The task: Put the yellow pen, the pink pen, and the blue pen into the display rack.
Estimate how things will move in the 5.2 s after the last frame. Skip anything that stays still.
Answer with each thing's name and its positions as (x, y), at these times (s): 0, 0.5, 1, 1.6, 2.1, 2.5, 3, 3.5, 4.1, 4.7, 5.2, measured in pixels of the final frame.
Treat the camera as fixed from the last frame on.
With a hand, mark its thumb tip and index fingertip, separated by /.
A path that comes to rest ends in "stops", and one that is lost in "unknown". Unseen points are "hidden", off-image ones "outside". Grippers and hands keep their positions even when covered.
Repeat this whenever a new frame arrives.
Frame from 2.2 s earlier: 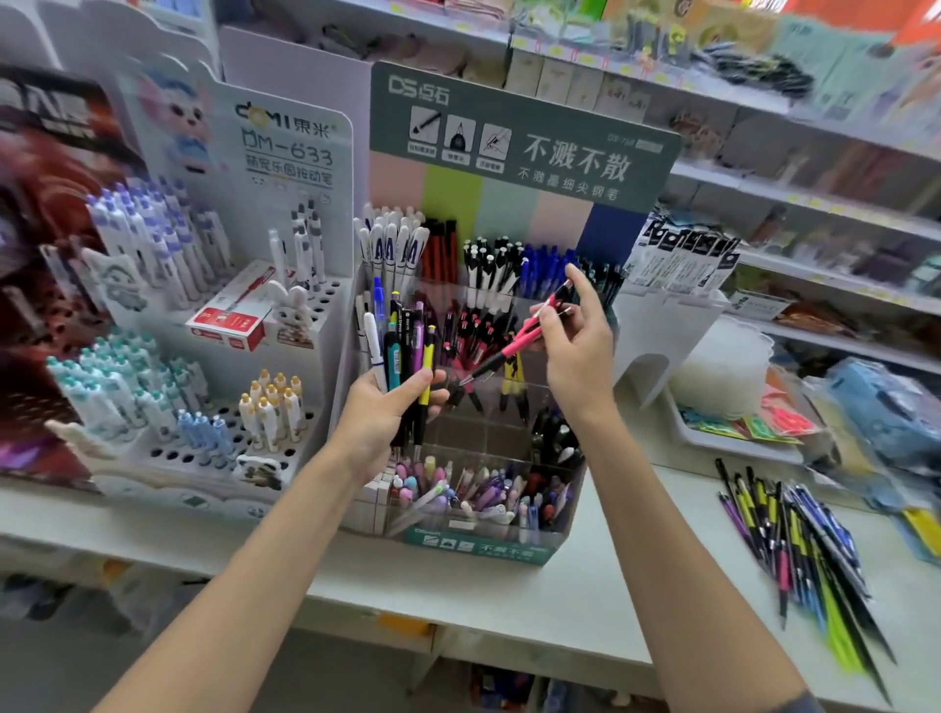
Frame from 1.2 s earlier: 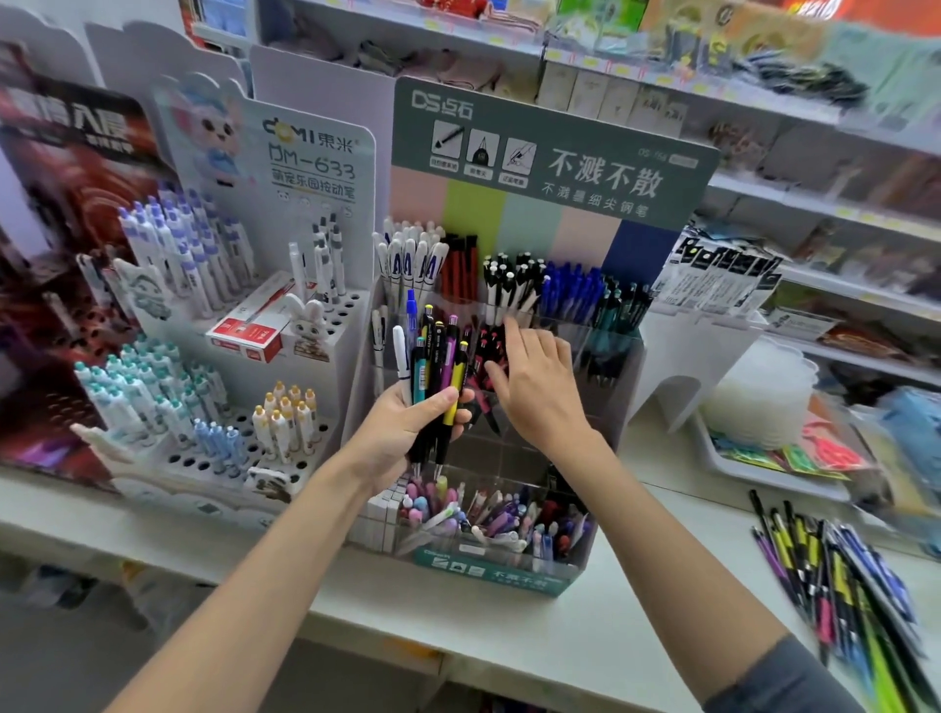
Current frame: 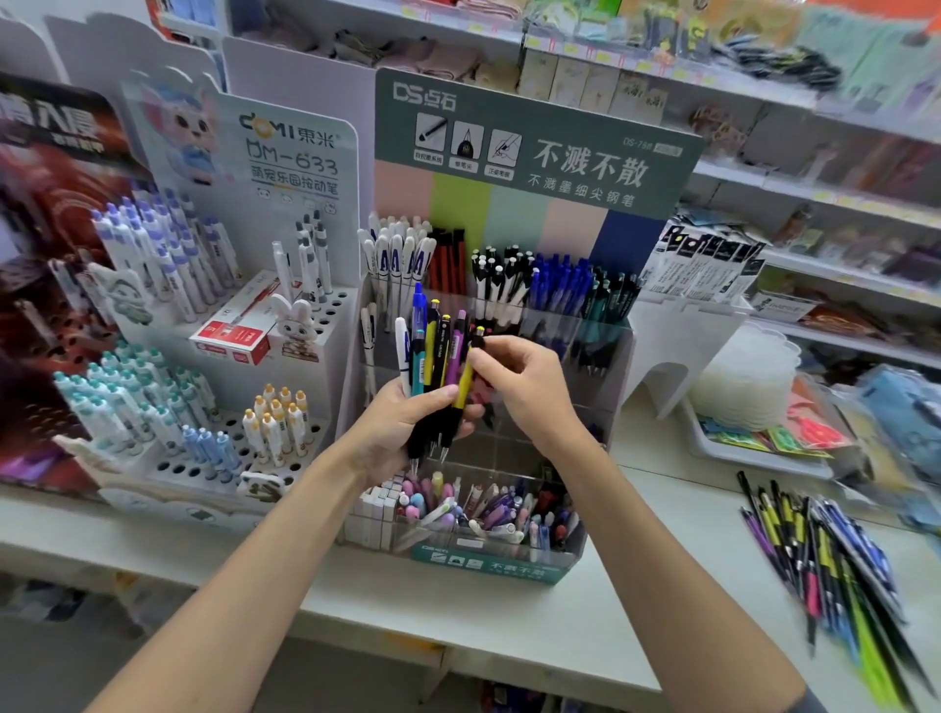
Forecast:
bunch of yellow and black pens: (463, 388) (506, 362) (529, 327) (511, 313) (606, 337) (560, 359) (583, 339) (528, 385) stops
purple and black pen: (453, 368) (484, 385) (481, 376) (464, 356) (460, 348) (465, 350) (473, 354) (465, 352) (458, 351) (431, 341) (441, 335)
teal pen: (416, 373) (450, 382) (439, 379) (442, 372) (444, 363) (447, 363) (456, 366) (446, 367) (441, 367) (415, 364) (416, 355)
blue pen: (418, 319) (463, 331) (453, 330) (451, 323) (444, 317) (449, 315) (458, 320) (448, 318) (441, 320) (417, 312) (417, 318)
white pen with blue clip: (403, 362) (438, 365) (428, 367) (428, 360) (427, 357) (431, 356) (440, 359) (431, 359) (425, 360) (401, 354) (385, 362)
left hand: (457, 392)/(471, 379) (488, 410)/(504, 391) (474, 407)/(483, 404) (465, 374)/(461, 391) (471, 368)/(468, 373) (471, 371)/(479, 375) (481, 373)/(483, 378) (471, 374)/(477, 377) (464, 373)/(474, 378) (437, 380)/(443, 381) (420, 389)/(427, 396)
right hand: (472, 351)/(472, 353) (502, 342)/(492, 328) (560, 292)/(548, 296) (518, 284)/(518, 301) (636, 286)/(630, 301) (572, 328)/(594, 329) (602, 309)/(596, 312) (529, 368)/(560, 350) (546, 376)/(542, 362) (418, 336)/(436, 288) (437, 323)/(453, 286)

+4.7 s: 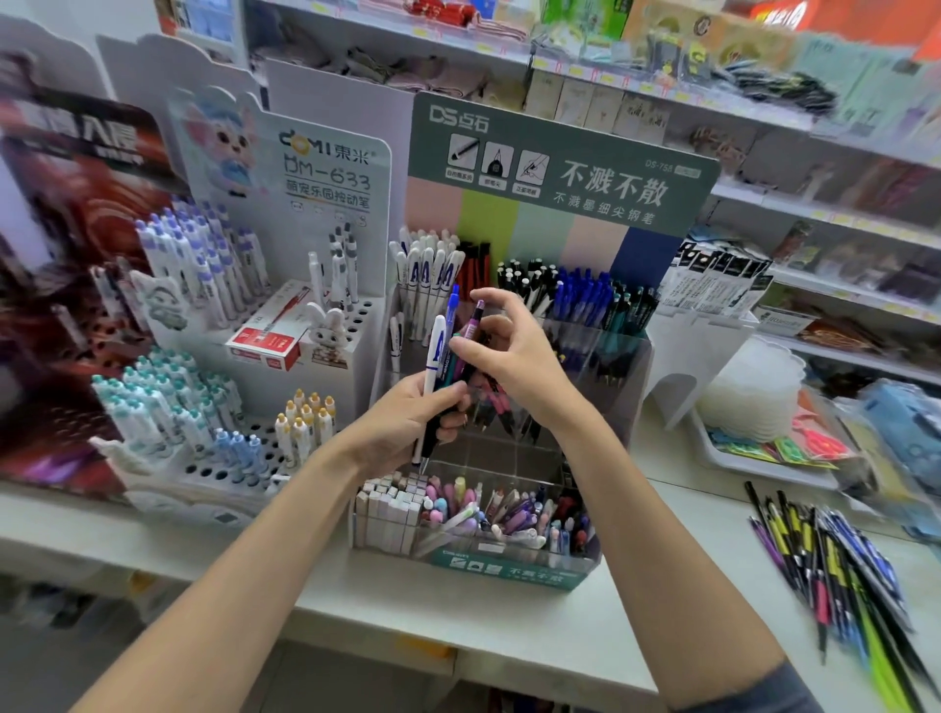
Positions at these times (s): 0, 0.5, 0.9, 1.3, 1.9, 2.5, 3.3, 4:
purple and black pen: (462, 350) (473, 345) (517, 343) (497, 327) (458, 354) hidden hidden hidden
black pen: hidden hidden hidden (461, 350) (393, 356) (486, 354) (590, 392) hidden
teal pen: (445, 372) (449, 363) (491, 362) (459, 350) (374, 342) (466, 346) (533, 349) (615, 327)
blue pen: (448, 322) (450, 328) (495, 328) (461, 323) (364, 319) (462, 321) (526, 329) (600, 308)
white pen with blue clip: (432, 362) (419, 370) (460, 367) (427, 356) (339, 359) (434, 356) (504, 366) (576, 347)
left hand: (467, 387)/(472, 389) (452, 396)/(459, 403) (495, 387)/(505, 397) (462, 376)/(475, 374) (379, 377)/(392, 362) (468, 374)/(480, 363) (528, 378)/(550, 371) (597, 354)/(615, 366)
right hand: (451, 345)/(467, 299) (469, 333)/(483, 298) (516, 334)/(530, 291) (513, 312)/(525, 273) (463, 341)/(465, 316) (483, 339)/(494, 299) (600, 356)/(600, 355) (619, 317)/(638, 276)

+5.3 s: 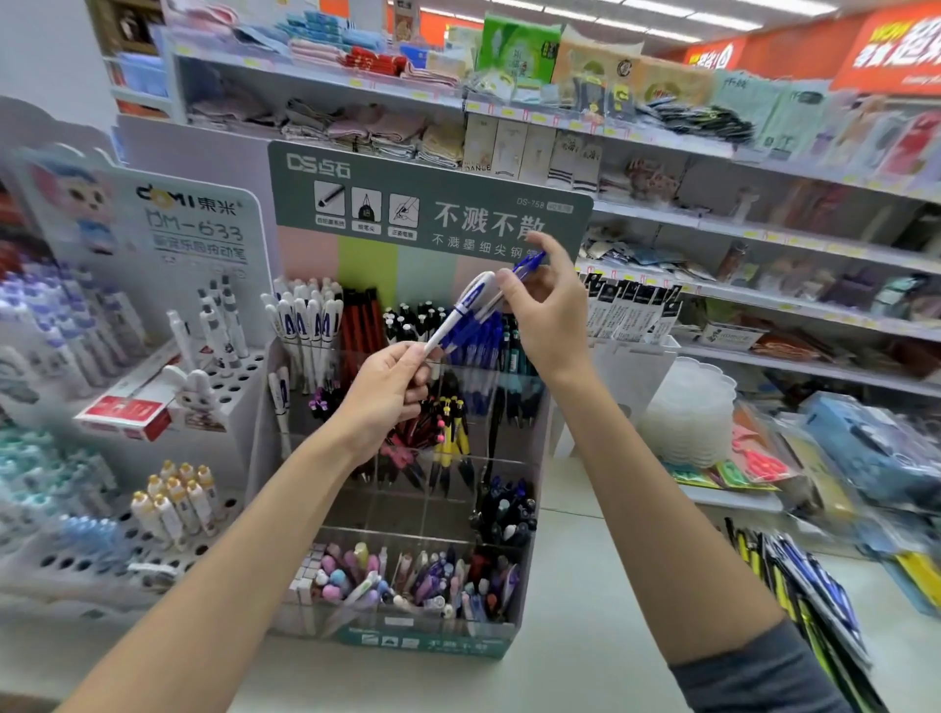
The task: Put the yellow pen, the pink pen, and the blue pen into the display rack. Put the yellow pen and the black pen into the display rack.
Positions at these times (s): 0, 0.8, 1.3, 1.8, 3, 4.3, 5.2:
blue pen: (507, 284) (496, 305) (492, 337) hidden hidden hidden hidden
white pen with blue clip: (456, 316) (437, 320) (441, 327) (363, 337) hidden hidden hidden
pink and black pen: hidden hidden hidden hidden hidden (752, 606) (744, 553)
bunch of yellow and black pens: hidden hidden hidden hidden hidden (754, 571) (750, 549)
left hand: (420, 349)/(442, 360) (407, 355)/(428, 362) (408, 363)/(433, 369) (321, 385)/(339, 377) (616, 531)/(639, 535) (737, 617)/(716, 605) (762, 574)/(720, 579)
right hand: (504, 273)/(528, 241) (494, 294)/(501, 272) (491, 311)/(493, 311) (366, 315)/(387, 275) (739, 565)/(729, 547) (856, 613)/(833, 601) (812, 605)/(789, 569)

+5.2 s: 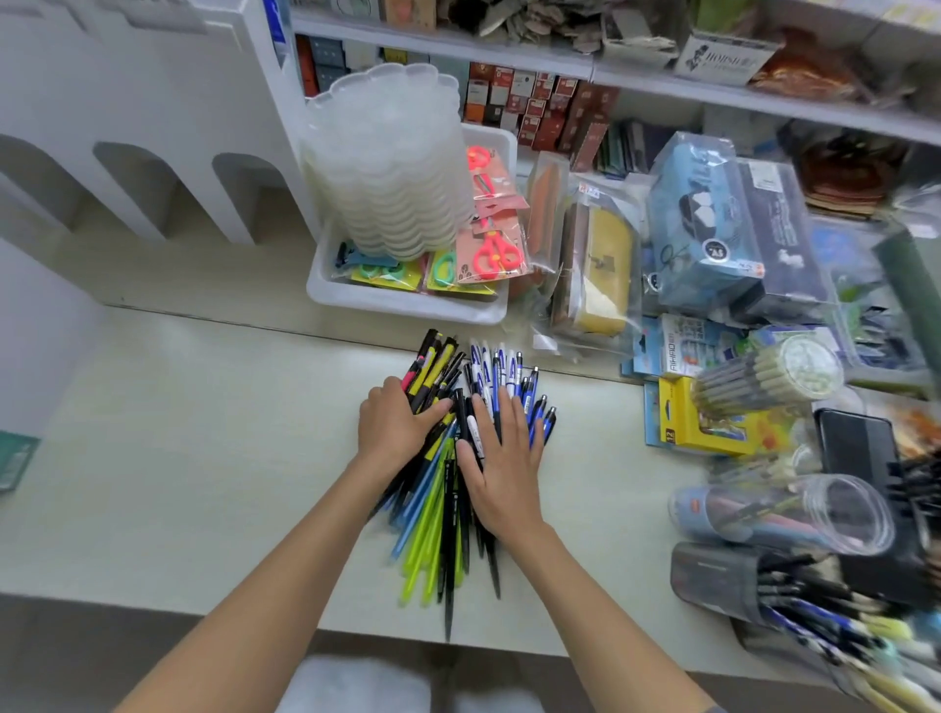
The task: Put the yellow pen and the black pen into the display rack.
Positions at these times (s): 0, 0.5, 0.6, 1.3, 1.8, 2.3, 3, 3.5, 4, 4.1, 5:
purple and black pen: hidden hidden hidden hidden hidden hidden hidden (147, 360) outside outside outside
bunch of yellow and black pens: (431, 370) (423, 381) (422, 382) (339, 315) (292, 297) (263, 349) (238, 321) (111, 354) outside outside outside
yellow and black pen: hidden hidden hidden hidden hidden (289, 393) (293, 445) stops
left hand: (447, 398)/(405, 400) (442, 408)/(418, 403) (437, 410)/(415, 405) (387, 331)/(372, 331) (367, 316)/(335, 290) (353, 369)/(355, 368) (306, 347)/(300, 348) (230, 407)/(216, 403) outside outside outside
right hand: (466, 440)/(479, 395) (464, 441)/(482, 396) (463, 441)/(481, 394) (471, 408)/(474, 377) (427, 343)/(363, 342) (254, 450)/(225, 337) (312, 344)/(310, 293) (107, 282)/(106, 202) outside outside outside

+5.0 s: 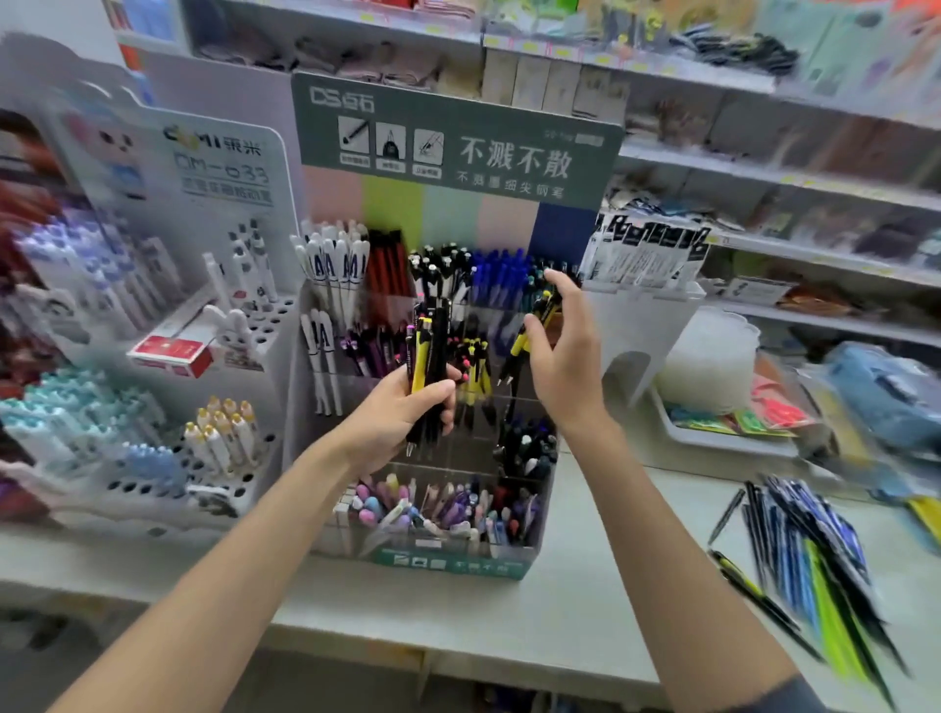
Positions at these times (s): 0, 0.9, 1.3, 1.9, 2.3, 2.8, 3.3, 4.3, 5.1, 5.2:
pink and black pen: hidden hidden hidden hidden hidden hidden (433, 324) (469, 327) (456, 316) (433, 311)
purple and black pen: (410, 357) hidden hidden hidden hidden hidden hidden (436, 335) (423, 345) (402, 342)
bunch of yellow and black pens: (528, 335) (472, 371) hidden hidden hidden hidden hidden hidden hidden hidden
bunch of black pens: (437, 360) (427, 357) (454, 359) (493, 348) (498, 345) (510, 344) (575, 317) hidden hidden hidden
pair of yellow and black pens: (421, 365) (406, 362) (431, 359) (457, 344) (459, 343) (477, 347) (427, 338) (446, 344) (493, 341) (530, 328)
left hand: (451, 385)/(460, 382) (442, 380)/(451, 377) (466, 376)/(474, 380) (487, 357)/(500, 364) (489, 365)/(505, 365) (509, 368)/(529, 366) (461, 349)/(477, 350) (473, 357)/(474, 362) (450, 343)/(468, 337) (427, 341)/(446, 334)
right hand: (531, 319)/(551, 276) (482, 363)/(480, 337) (460, 333)/(482, 283) (487, 331)/(507, 287) (493, 326)/(506, 290) (500, 331)/(510, 291) (573, 305)/(586, 265) (470, 320)/(481, 275) (507, 316)/(516, 292) (544, 305)/(552, 281)

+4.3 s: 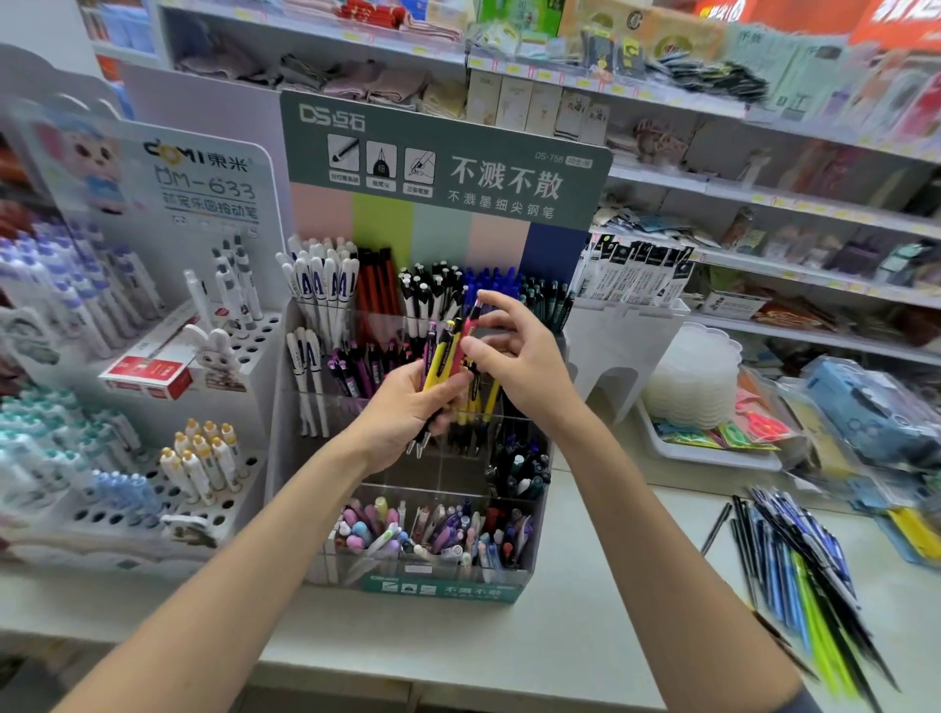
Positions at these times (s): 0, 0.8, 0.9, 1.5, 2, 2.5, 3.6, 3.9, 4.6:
pink and black pen: (462, 347) (448, 336) (425, 331) (404, 343) (460, 343) (424, 370) hidden hidden hidden
purple and black pen: (428, 356) (414, 365) (392, 363) (371, 376) (346, 384) (341, 393) hidden hidden hidden
pair of yellow and black pens: (438, 365) (486, 362) (522, 348) (462, 401) hidden hidden hidden hidden hidden
left hand: (466, 377)/(466, 383) (442, 364)/(460, 356) (418, 362)/(437, 354) (399, 372)/(419, 363) (374, 376)/(397, 363) (363, 395)/(383, 390) (323, 387)/(322, 371) (394, 394)/(382, 380) (423, 399)/(405, 367)
right hand: (463, 341)/(473, 295) (500, 336)/(509, 312) (536, 325)/(544, 301) (468, 392)/(474, 357) (477, 314)/(490, 286) (428, 360)/(434, 332) (453, 337)/(441, 318) (458, 403)/(455, 389) (445, 387)/(459, 351)

